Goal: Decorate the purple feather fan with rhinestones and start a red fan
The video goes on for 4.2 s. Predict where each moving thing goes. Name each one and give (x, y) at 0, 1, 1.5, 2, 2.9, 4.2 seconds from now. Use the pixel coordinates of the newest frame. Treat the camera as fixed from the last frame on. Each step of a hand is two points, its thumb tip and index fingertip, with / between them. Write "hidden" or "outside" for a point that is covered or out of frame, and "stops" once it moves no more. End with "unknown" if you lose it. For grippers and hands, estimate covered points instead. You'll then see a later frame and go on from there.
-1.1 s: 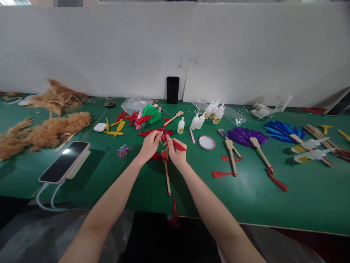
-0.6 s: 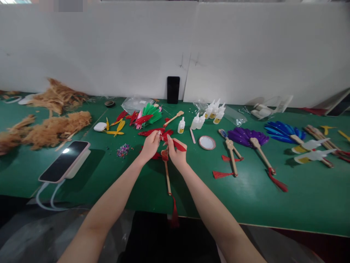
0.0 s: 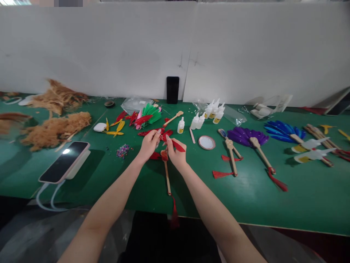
red feather: (177, 146) (174, 147) (174, 147) (173, 147) (179, 144) (182, 138)
left hand: (161, 130)/(158, 141) (158, 131)/(156, 140) (157, 129)/(155, 139) (156, 129)/(156, 139) (162, 133)/(164, 134) (162, 136)/(163, 137)
right hand: (168, 139)/(165, 147) (165, 140)/(162, 149) (165, 140)/(161, 148) (165, 141)/(161, 149) (171, 136)/(167, 146) (173, 130)/(169, 144)

